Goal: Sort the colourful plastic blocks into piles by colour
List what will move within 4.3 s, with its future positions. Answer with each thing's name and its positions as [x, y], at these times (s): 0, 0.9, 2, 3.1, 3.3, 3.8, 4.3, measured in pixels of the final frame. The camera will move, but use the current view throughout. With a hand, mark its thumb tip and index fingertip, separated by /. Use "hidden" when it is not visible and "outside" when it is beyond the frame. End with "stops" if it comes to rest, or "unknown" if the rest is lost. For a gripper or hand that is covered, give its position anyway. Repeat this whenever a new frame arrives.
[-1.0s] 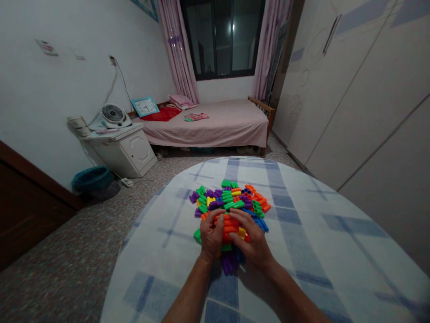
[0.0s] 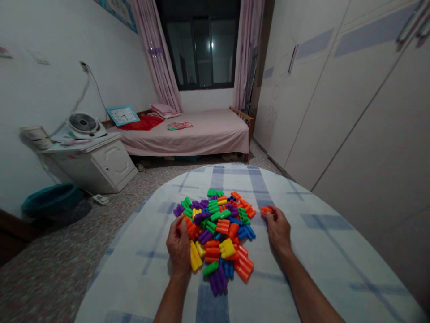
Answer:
orange plastic block: [192, 230] [214, 230] [268, 207] [280, 208] stops
small orange plastic block: [251, 213] [251, 213] [251, 213] [252, 210] [255, 199] stops
left hand: [183, 222]/[184, 217] [214, 233]/[209, 228] [179, 224]/[178, 219] [182, 224]/[182, 219] stops
right hand: [268, 212]/[266, 207] [220, 241]/[215, 226] [262, 216]/[259, 210] [256, 216]/[250, 207] [255, 218]/[250, 207] [258, 220]/[253, 211] [270, 215]/[268, 211]

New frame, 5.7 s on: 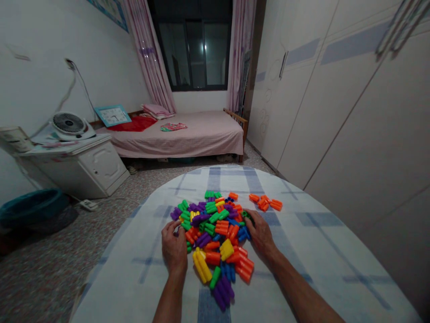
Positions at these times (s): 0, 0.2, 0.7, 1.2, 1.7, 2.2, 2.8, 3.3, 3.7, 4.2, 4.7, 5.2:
orange plastic block: [275, 205] [275, 205] [275, 205] [275, 205] [275, 205] [275, 205] [265, 199] stops
wide green plastic block: [246, 216] [260, 217] [273, 228] [296, 246] stops
single green plastic peg: hidden hidden [244, 223] [244, 228] [269, 221] [285, 229] [292, 218] stops
green plastic block: hidden hidden [222, 215] [222, 215] [222, 215] [222, 215] [222, 215] [219, 219] [234, 218] [209, 224] [205, 230] [218, 221]
left hand: [181, 227]/[181, 222] [181, 228]/[181, 222] [181, 228]/[181, 222] [181, 227]/[181, 222] [181, 227]/[181, 221] [181, 227]/[182, 222] [181, 228]/[181, 222] [181, 228]/[182, 222] [179, 226]/[180, 220] [199, 229]/[202, 223] [202, 227]/[205, 227] [193, 224]/[194, 222]
right hand: [247, 218]/[242, 211] [263, 215]/[257, 210] [276, 224]/[271, 219] [245, 230]/[243, 226] [269, 223]/[267, 220] [285, 230]/[283, 227] [257, 207]/[257, 197] [222, 221]/[218, 217] [239, 212]/[235, 217] [207, 225]/[202, 220] [210, 223]/[203, 222] [223, 215]/[216, 211]

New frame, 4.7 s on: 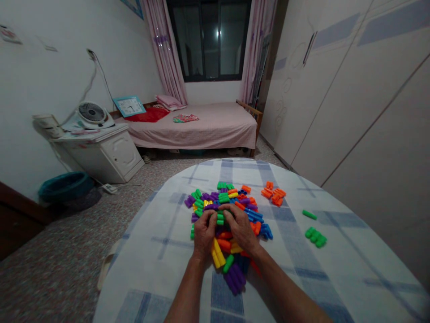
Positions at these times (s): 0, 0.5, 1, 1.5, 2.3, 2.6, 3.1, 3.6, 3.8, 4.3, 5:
green plastic block: [220, 218] [233, 211] [229, 217] [313, 224] [314, 236] stops
green plastic block: hidden hidden hidden [225, 219] [225, 219] [225, 217] [219, 214] [216, 215] [217, 216] [282, 214] [307, 221]
left hand: [216, 215]/[219, 216] [208, 212]/[208, 210] [212, 215]/[213, 213] [189, 211]/[183, 205] [190, 210]/[196, 206] stops
right hand: [224, 212]/[217, 210] [238, 206]/[231, 202] [234, 214]/[229, 210] [320, 220]/[315, 220] [255, 218]/[252, 215] [225, 220]/[223, 215] [227, 218]/[220, 209] [221, 219]/[216, 209] [221, 219]/[217, 213] [282, 220]/[282, 213] [301, 218]/[302, 209]

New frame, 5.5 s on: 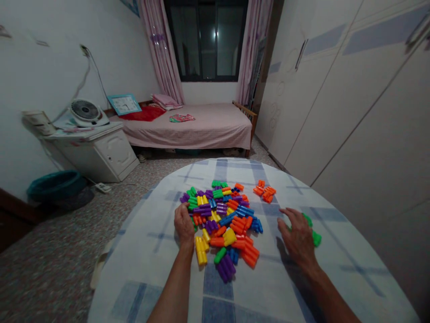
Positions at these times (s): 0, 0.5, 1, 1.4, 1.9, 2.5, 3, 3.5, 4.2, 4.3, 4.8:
yellow plastic block: [202, 200] [202, 200] [202, 200] [202, 200] [202, 201] [209, 197] [211, 196] [188, 215] [209, 208] stops
small purple plastic block: [184, 198] [184, 198] [184, 198] [184, 198] [184, 198] [184, 198] [184, 198] [184, 198] [186, 195] [187, 196] [197, 189]
left hand: [182, 207]/[188, 204] [189, 208]/[191, 203] [192, 212]/[194, 206] [189, 212]/[190, 206] [194, 207]/[192, 195] [204, 199]/[199, 192] [198, 202]/[202, 193] [174, 225]/[174, 211] [184, 203]/[187, 194] [185, 202]/[187, 196] [198, 193]/[199, 188]
right hand: [279, 218]/[279, 211] [272, 220]/[268, 215] [270, 221]/[264, 216] [269, 221]/[263, 217] stops

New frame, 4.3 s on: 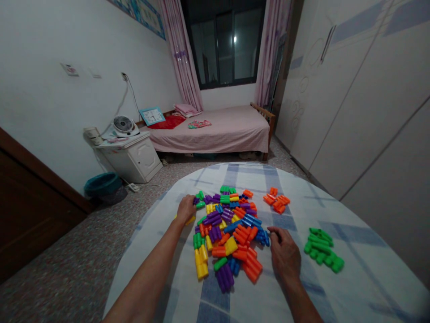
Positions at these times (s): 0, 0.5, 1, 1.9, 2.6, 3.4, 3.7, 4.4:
small purple plastic block: [196, 200] [204, 194] [215, 196] [189, 191] [192, 194] [190, 200] stops
left hand: [194, 206]/[196, 200] [205, 198]/[207, 194] [213, 202]/[217, 199] [191, 194]/[190, 189] [197, 198]/[194, 191] [205, 217]/[205, 209] [219, 221]/[218, 211] [212, 214]/[211, 213]

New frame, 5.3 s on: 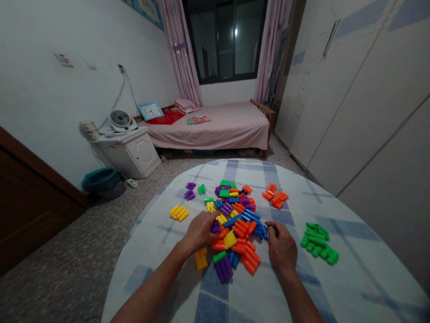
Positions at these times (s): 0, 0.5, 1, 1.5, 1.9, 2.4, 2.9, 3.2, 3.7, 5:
wide purple plastic block: [215, 225] [175, 185] [184, 188] [183, 191] stops
orange plastic block: hidden [191, 199] [191, 199] [196, 204] [221, 205] [232, 215] [232, 215] [232, 215] hidden hidden
left hand: [215, 234]/[220, 217] [182, 185]/[176, 181] [188, 184]/[184, 182] [196, 208]/[196, 200] [219, 212]/[221, 195] [199, 208]/[201, 208] [201, 207]/[204, 203] [198, 205]/[204, 205] stops
right hand: [272, 228]/[267, 225] [272, 228]/[266, 224] [271, 228]/[266, 224] [271, 228]/[266, 225] [271, 228]/[265, 224] [271, 228]/[265, 225] [275, 229]/[273, 224] [262, 215]/[262, 211] [224, 194]/[225, 188] [227, 195]/[227, 189]

